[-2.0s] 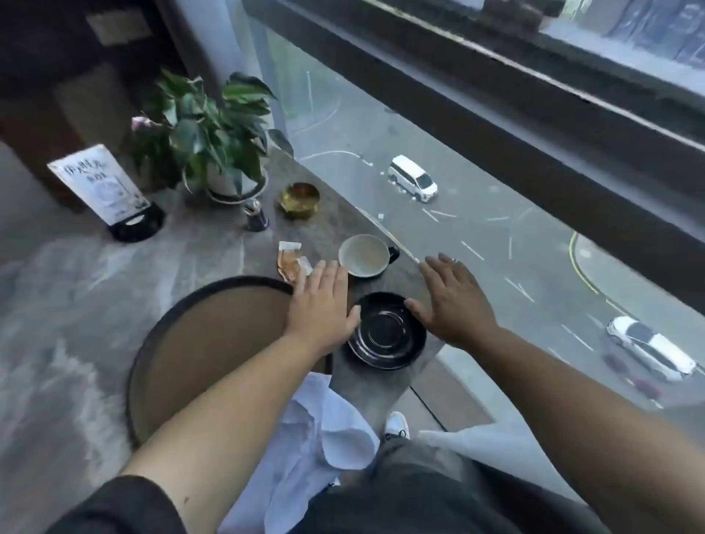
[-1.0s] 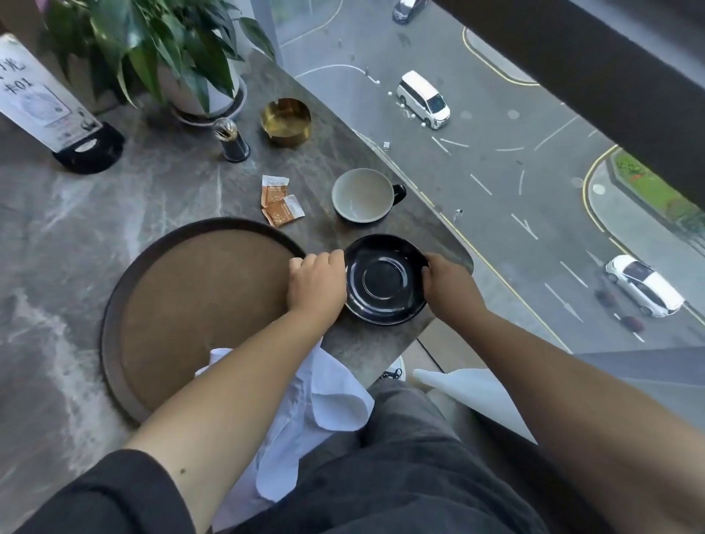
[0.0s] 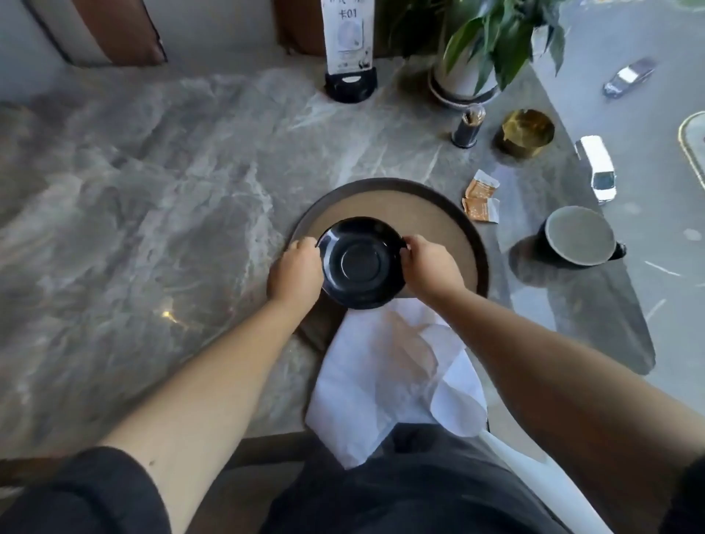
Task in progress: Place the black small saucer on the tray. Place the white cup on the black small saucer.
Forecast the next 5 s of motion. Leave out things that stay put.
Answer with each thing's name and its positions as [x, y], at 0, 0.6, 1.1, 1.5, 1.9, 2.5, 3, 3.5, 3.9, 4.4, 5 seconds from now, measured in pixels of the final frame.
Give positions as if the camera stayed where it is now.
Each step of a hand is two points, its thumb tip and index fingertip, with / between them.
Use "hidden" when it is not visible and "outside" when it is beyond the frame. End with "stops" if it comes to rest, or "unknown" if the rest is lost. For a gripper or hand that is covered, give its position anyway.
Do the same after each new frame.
small black saucer: [360, 262] [323, 255] [330, 250] [332, 251] [339, 280] stops
cup, white inside and black outside: [578, 237] [578, 237] [578, 237] [578, 237] [578, 237] [578, 237] [578, 237] [579, 235] [549, 210] [394, 217] [328, 244]
left hand: [310, 249]/[311, 252] [280, 249]/[280, 251] [289, 244]/[288, 245] [290, 249]/[290, 247] [345, 228]/[335, 217] [497, 252]/[487, 227] [547, 254]/[541, 212] [552, 257]/[551, 211] [525, 240]/[523, 188] [379, 250]/[363, 196] [321, 277]/[305, 233]
right hand: [404, 246]/[400, 245] [368, 241]/[369, 243] [377, 238]/[376, 239] [378, 237]/[378, 239] [403, 229]/[413, 218] [557, 256]/[573, 244] [583, 267]/[616, 243] [572, 272]/[602, 233] [543, 251]/[571, 205] [407, 255]/[423, 201] [349, 277]/[358, 227]

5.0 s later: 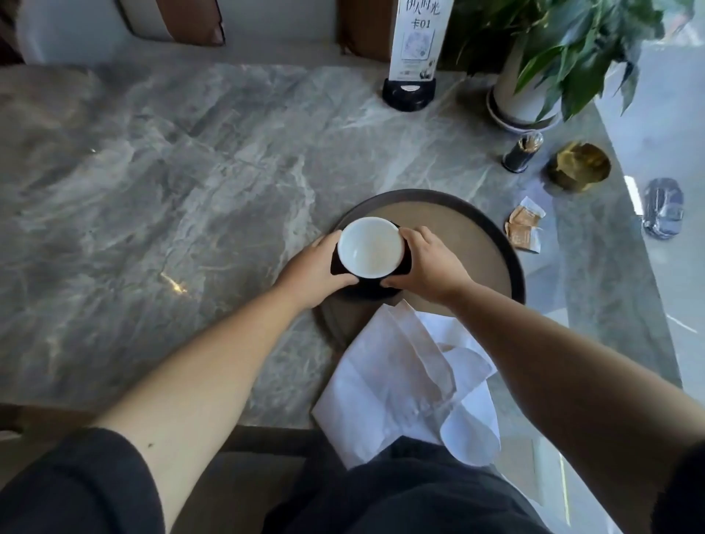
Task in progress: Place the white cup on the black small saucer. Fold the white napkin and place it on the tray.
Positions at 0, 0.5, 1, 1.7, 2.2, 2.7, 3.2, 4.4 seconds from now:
white cloth napkin: [404, 382] [404, 382] [404, 382] [404, 382] [404, 382] [410, 380] [514, 329] [529, 324]
left hand: [356, 279]/[346, 234] [358, 279]/[347, 236] [358, 279]/[347, 234] [356, 283]/[335, 227] [412, 297]/[392, 277] [441, 376]/[432, 387] [424, 244]/[402, 256] [410, 297]/[416, 305]
right hand: [383, 283]/[398, 235] [385, 283]/[401, 235] [383, 284]/[401, 235] [387, 286]/[408, 227] [460, 298]/[467, 276] [491, 358]/[488, 360] outside [699, 470]/[696, 477]

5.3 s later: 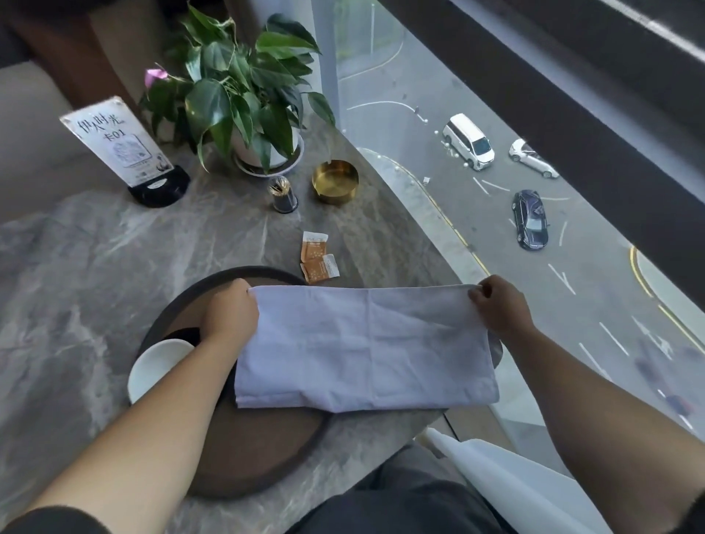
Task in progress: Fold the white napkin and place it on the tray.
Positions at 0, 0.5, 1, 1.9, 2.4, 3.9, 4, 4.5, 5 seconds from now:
white cloth napkin: [368, 347] [370, 349] [372, 348] [387, 344] [333, 346] [323, 347] stops
left hand: [241, 292]/[243, 303] [283, 308]/[273, 281] [323, 347]/[299, 314] [322, 352]/[301, 312] [319, 352]/[298, 316] [305, 418]/[284, 371] [308, 424]/[284, 373] stops
right hand: [474, 292]/[478, 296] [465, 295]/[472, 296] [470, 317]/[475, 312] [485, 319]/[482, 327] [314, 299]/[323, 306] [356, 293]/[360, 290] [354, 284]/[362, 280] [349, 289]/[357, 288] [349, 306]/[345, 303]

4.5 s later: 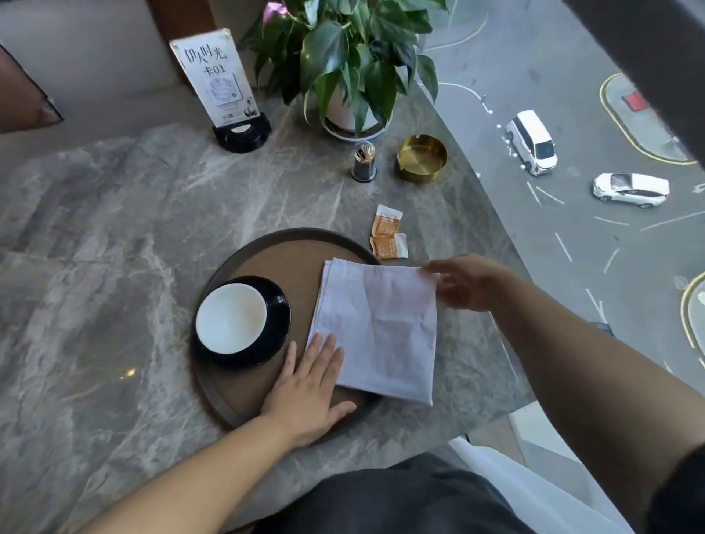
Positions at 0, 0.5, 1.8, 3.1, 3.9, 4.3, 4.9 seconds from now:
white cloth napkin: [377, 328] [376, 329] [482, 357] [467, 336] [474, 336] [476, 337] [491, 329]
left hand: [354, 400]/[338, 344] [351, 399]/[338, 345] [432, 464]/[435, 399] [417, 322]/[413, 316] [475, 375]/[467, 319] [477, 375]/[468, 319] [487, 374]/[482, 324]
right hand: [421, 274]/[428, 274] [418, 291]/[412, 286] [527, 443]/[560, 402] [520, 306]/[525, 303] [512, 336]/[536, 307] [525, 328]/[528, 341] [546, 316]/[546, 323]

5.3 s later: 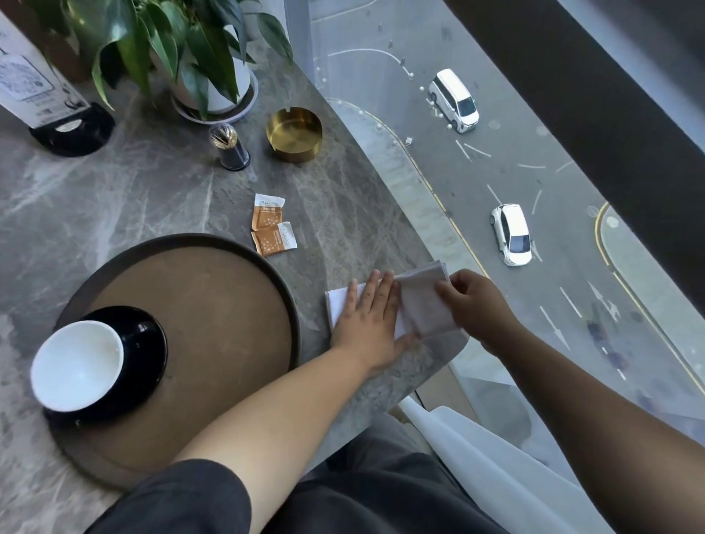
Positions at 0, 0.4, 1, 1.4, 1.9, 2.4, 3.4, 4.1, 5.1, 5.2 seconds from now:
white cloth napkin: [402, 303] [369, 309] [349, 305] [362, 314] [365, 327] [365, 325] [246, 365] [232, 374] [238, 377] [238, 378]
left hand: [416, 328]/[391, 278] [355, 354]/[344, 303] [300, 376]/[300, 344] [339, 310]/[357, 279] [373, 358]/[360, 299] [371, 362]/[359, 301] [219, 355]/[217, 344] [210, 367]/[184, 359] [233, 369]/[219, 326] [241, 349]/[224, 307]
right hand: [436, 284]/[443, 297] [400, 269]/[420, 287] [313, 323]/[339, 324] [352, 358]/[334, 331] [382, 336]/[382, 309] [380, 311]/[384, 312] [274, 353]/[274, 345] [265, 356]/[264, 332] [284, 342]/[284, 320] [297, 326]/[298, 307]

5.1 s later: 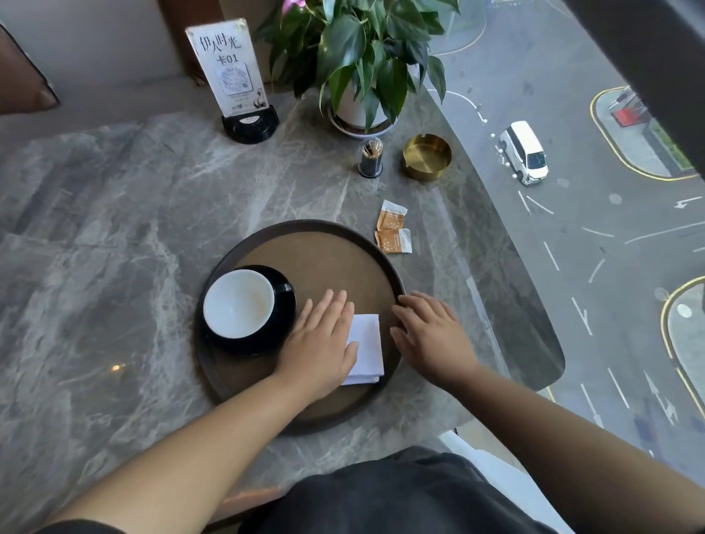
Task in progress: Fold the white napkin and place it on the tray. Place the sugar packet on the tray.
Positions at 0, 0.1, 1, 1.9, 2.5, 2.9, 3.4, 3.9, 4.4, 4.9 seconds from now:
orange and white sugar packets: [392, 228] [392, 228] [391, 222] [391, 227] [389, 223] [389, 217] [381, 224] [374, 268] [356, 275] [351, 281]
left hand: [352, 342]/[345, 303] [363, 326]/[353, 287] [373, 328]/[354, 300] [372, 328]/[355, 299] [372, 328]/[356, 300] [372, 328]/[356, 300] [343, 272]/[343, 261] [361, 257]/[366, 260] [341, 267]/[345, 275] [338, 271]/[336, 282]
right hand: [397, 330]/[399, 311] [410, 319]/[413, 303] [395, 243]/[398, 233] [392, 215]/[382, 209] [392, 221]/[406, 227] [387, 214]/[401, 214] [382, 222]/[381, 221] [373, 266]/[375, 269] [364, 265]/[363, 273] [362, 273]/[373, 284]

